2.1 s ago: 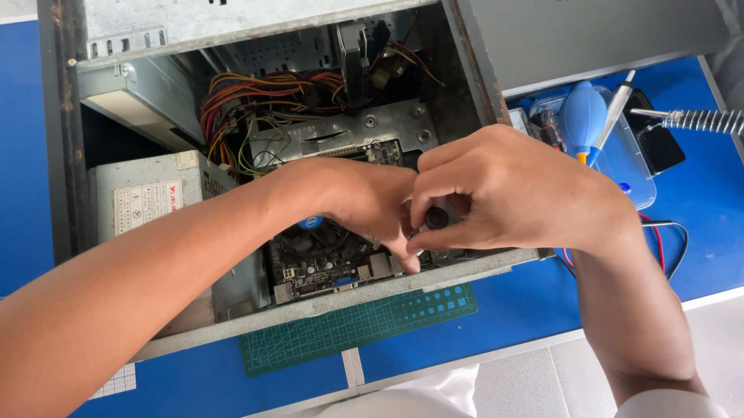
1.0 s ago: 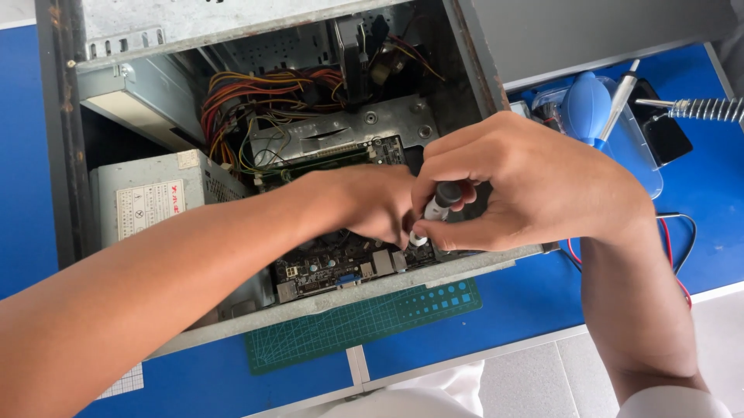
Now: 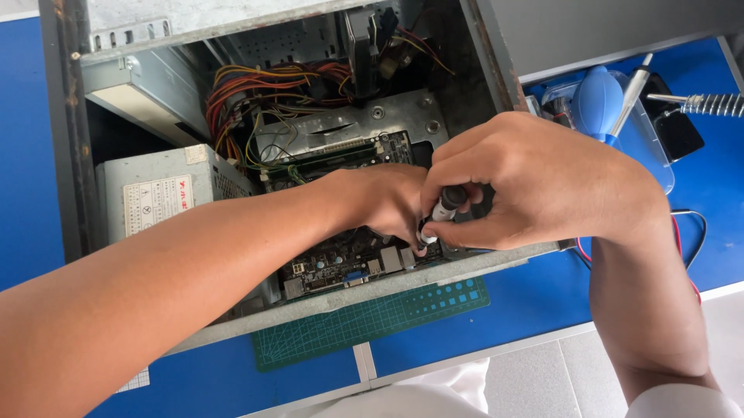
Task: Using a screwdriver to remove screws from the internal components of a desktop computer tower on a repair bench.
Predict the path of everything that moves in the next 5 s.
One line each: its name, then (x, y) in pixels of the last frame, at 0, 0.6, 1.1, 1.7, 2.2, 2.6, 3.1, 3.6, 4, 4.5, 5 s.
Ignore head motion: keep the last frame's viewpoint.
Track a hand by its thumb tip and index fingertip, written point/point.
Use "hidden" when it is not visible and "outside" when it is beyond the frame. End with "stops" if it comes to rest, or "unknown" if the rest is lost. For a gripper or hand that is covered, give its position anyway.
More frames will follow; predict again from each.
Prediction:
white and black precision screwdriver: (441, 212) (441, 214) (445, 213) (449, 217) (454, 214) (459, 214) (459, 212) (461, 212) (465, 197) (459, 63) (384, 21)
left hand: (424, 258)/(461, 213) (427, 247)/(449, 227) (428, 230)/(416, 231) (410, 230)/(426, 238) (432, 229)/(444, 240) (420, 261)/(428, 241) (419, 253)/(423, 238) (428, 263)/(417, 240) (402, 232)/(389, 218) (337, 171)/(350, 180) (271, 163)/(282, 166)
right hand: (429, 226)/(425, 225) (427, 232)/(432, 223) (426, 230)/(430, 223) (431, 236)/(436, 229) (436, 233)/(442, 223) (441, 233)/(442, 224) (439, 229)/(443, 222) (442, 229)/(448, 218) (444, 216)/(450, 202) (431, 54)/(449, 41) outside

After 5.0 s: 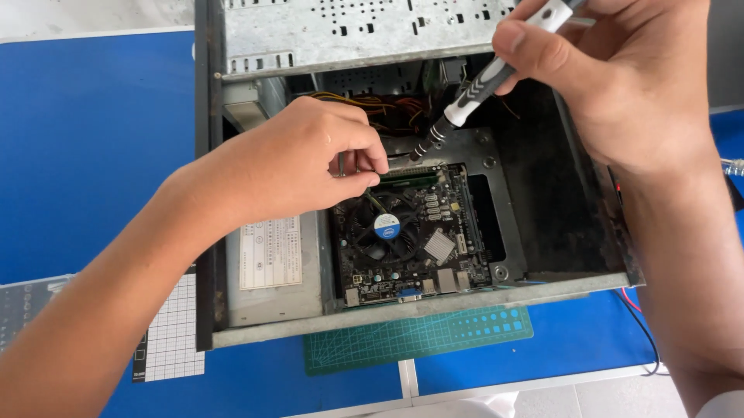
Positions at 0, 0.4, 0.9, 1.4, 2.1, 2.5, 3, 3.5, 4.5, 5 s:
white and black precision screwdriver: (494, 77) (423, 54) (251, 62) (103, 131) (125, 168) (131, 153) (207, 86) (390, 73) (382, 84) (374, 45)
small metal screw: (384, 172) (346, 165) (221, 169) (129, 212) hidden hidden hidden hidden hidden hidden
left hand: (371, 180)/(378, 184) (329, 173)/(346, 169) (210, 179)/(222, 168) (123, 225)/(126, 210) (166, 261)/(177, 253) (150, 261)/(168, 247) (111, 195)/(124, 189) (306, 146)/(308, 148) (351, 148)/(348, 149) (319, 142)/(314, 149)
right hand: (496, 31)/(515, 24) outside (257, 6)/outside (75, 138)/(108, 127) (111, 178)/(124, 164) (115, 163)/(133, 153) (201, 79)/(210, 69) (377, 53)/(401, 84) (371, 80)/(379, 80) (360, 24)/(372, 42)

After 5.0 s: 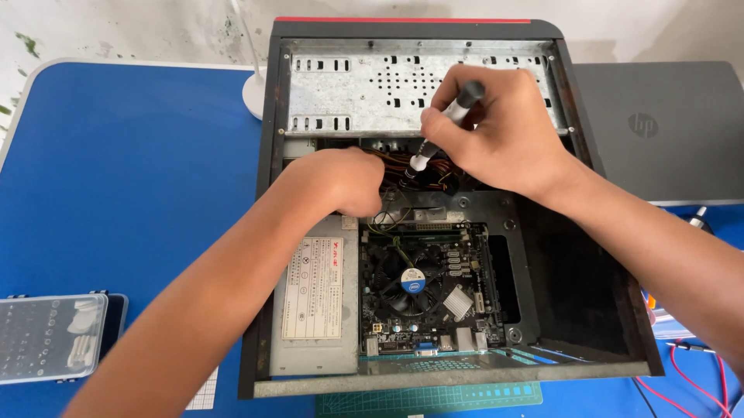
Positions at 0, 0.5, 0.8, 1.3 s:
white and black precision screwdriver: (439, 132) (442, 139) (407, 172) (389, 194)
thin yellow-green fan cable: (393, 221) (399, 229) (402, 238) (407, 251)
left hand: (366, 200)/(358, 203) (386, 231)/(367, 238) (410, 297)/(410, 292) (392, 335)/(424, 274)
right hand: (430, 114)/(438, 130) (427, 119)/(441, 137) (391, 176)/(403, 179) (376, 197)/(384, 199)

